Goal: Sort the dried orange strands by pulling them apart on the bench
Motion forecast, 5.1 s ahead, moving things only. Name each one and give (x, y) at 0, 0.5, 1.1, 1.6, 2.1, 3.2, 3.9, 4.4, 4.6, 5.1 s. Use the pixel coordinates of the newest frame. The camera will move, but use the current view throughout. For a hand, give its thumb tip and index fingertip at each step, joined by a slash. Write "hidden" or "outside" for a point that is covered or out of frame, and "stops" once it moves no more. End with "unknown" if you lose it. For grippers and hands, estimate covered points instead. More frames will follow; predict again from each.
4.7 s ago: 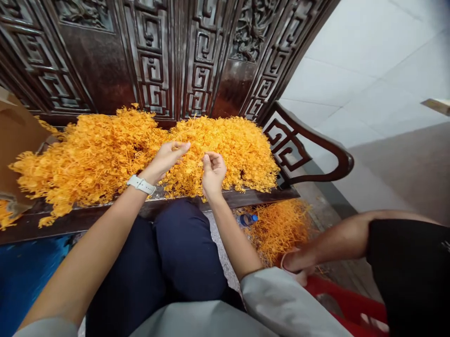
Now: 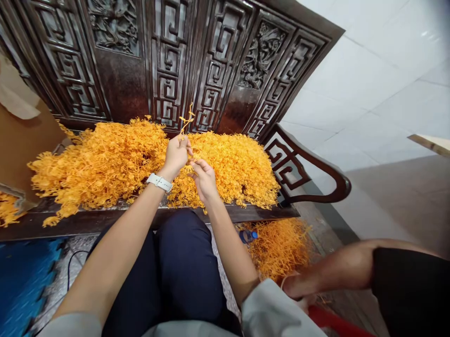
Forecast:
branched dried orange sprig: (186, 129) (161, 132) (145, 120) (177, 131) (168, 130) (163, 123) (192, 135) (156, 131) (155, 129) (168, 129)
left hand: (185, 136)/(187, 144) (166, 133)/(169, 139) (142, 116)/(147, 129) (180, 131)/(183, 141) (168, 134)/(167, 138) (171, 131)/(172, 139) (200, 140)/(191, 148) (162, 130)/(161, 139) (159, 131)/(155, 136) (173, 134)/(169, 139)
right hand: (191, 161)/(193, 164) (188, 180)/(192, 196) (215, 173)/(213, 173) (191, 159)/(191, 161) (189, 222)/(190, 233) (198, 198)/(197, 206) (200, 162)/(198, 167) (237, 209)/(226, 206) (260, 161)/(246, 170) (210, 158)/(203, 155)

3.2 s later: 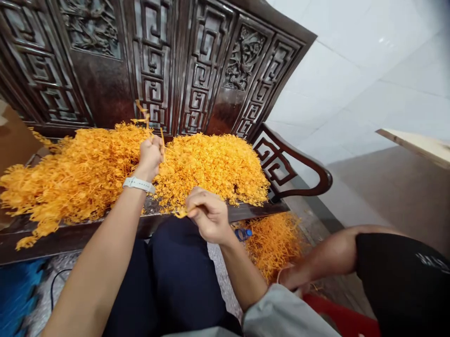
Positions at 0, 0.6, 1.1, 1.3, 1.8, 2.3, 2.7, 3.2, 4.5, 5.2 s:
branched dried orange sprig: (150, 129) (180, 141) (143, 137) (142, 135) (155, 135) (135, 140) (166, 137) (156, 144) (164, 139) (186, 145)
left hand: (159, 136)/(160, 145) (188, 145)/(180, 154) (150, 136)/(149, 145) (146, 137)/(142, 143) (161, 140)/(157, 145) (138, 136)/(137, 145) (176, 137)/(173, 149) (159, 138)/(157, 150) (156, 135)/(160, 137) (190, 148)/(196, 152)
right hand: (188, 206)/(188, 215) (189, 168)/(188, 173) (228, 215)/(217, 212) (247, 165)/(235, 174) (199, 164)/(193, 160) (190, 251)/(178, 253) (195, 178)/(202, 165) (251, 293)/(244, 297) (238, 198)/(220, 193) (196, 185)/(189, 182)

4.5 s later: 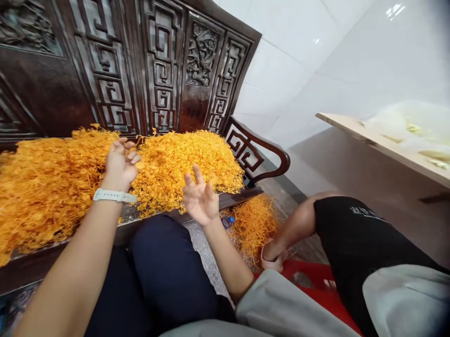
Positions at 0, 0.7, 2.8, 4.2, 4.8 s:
branched dried orange sprig: (131, 143) (154, 146) hidden hidden hidden
branched dried orange sprig: hidden hidden hidden (109, 125) (200, 80)
left hand: (120, 140)/(125, 141) (159, 148)/(165, 152) (107, 213)/(111, 200) (96, 201)/(82, 187) (105, 190)/(90, 182)
right hand: (204, 188)/(190, 187) (169, 184)/(162, 182) (237, 223)/(233, 224) (119, 129)/(127, 129) (207, 66)/(216, 74)

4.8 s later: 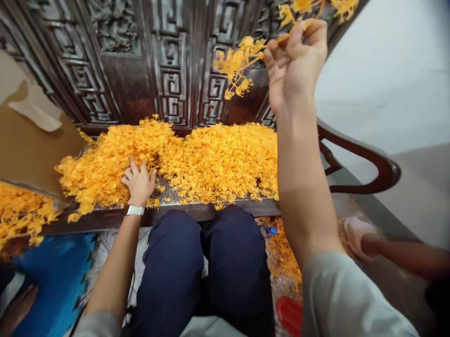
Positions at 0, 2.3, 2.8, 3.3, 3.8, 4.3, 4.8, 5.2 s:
branched dried orange sprig: (271, 45) hidden (203, 129) (203, 143) (179, 140) (174, 145) (183, 128) (169, 132)
right hand: (290, 19)/(298, 30) (266, 152)/(247, 142) (190, 160)/(204, 152) (215, 154)/(209, 157) (206, 146)/(205, 144) (217, 187)/(216, 198) (198, 150)/(197, 154) (226, 225)/(219, 218)

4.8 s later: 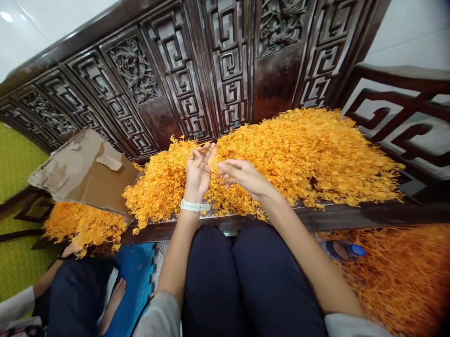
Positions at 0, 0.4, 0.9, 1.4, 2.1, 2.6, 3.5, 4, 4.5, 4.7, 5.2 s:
branched dried orange sprig: (200, 150) (191, 155) (200, 148) (192, 148) (191, 149) (187, 151) (209, 159) (203, 152) (193, 155) (191, 151) (223, 179)
left hand: (197, 149)/(202, 151) (189, 159)/(188, 160) (203, 144)/(207, 149) (202, 146)/(208, 152) (200, 145)/(207, 151) (191, 150)/(198, 154) (212, 156)/(206, 166) (200, 150)/(204, 161) (180, 151)/(188, 161) (182, 149)/(190, 155) (239, 187)/(230, 189)
right hand: (216, 169)/(218, 172) (247, 254)/(245, 243) (207, 183)/(222, 185) (221, 167)/(229, 155) (213, 177)/(217, 179) (215, 182)/(224, 190) (220, 177)/(219, 189) (240, 151)/(234, 172) (248, 162)/(249, 154) (226, 177)/(220, 165) (253, 161)/(245, 162)

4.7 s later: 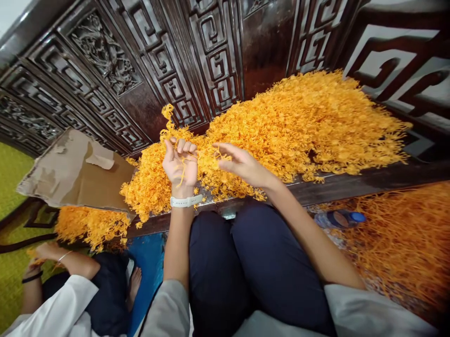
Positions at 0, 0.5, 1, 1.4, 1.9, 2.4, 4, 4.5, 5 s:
branched dried orange sprig: (176, 139) (215, 164) (191, 160) (201, 146) (201, 151) (196, 149) (187, 148) (185, 147) (171, 146)
left hand: (167, 138)/(175, 143) (232, 170)/(223, 174) (199, 153)/(193, 156) (208, 144)/(204, 154) (209, 155)/(204, 155) (204, 151)/(200, 154) (193, 148)/(187, 158) (190, 143)/(188, 149) (186, 147)/(177, 159)
right hand: (216, 162)/(210, 149) (243, 140)/(237, 143) (314, 113)/(294, 113) (222, 139)/(216, 148) (252, 120)/(257, 143) (250, 110)/(260, 126) (219, 93)/(231, 118) (229, 107)/(229, 116) (261, 79)/(263, 103)

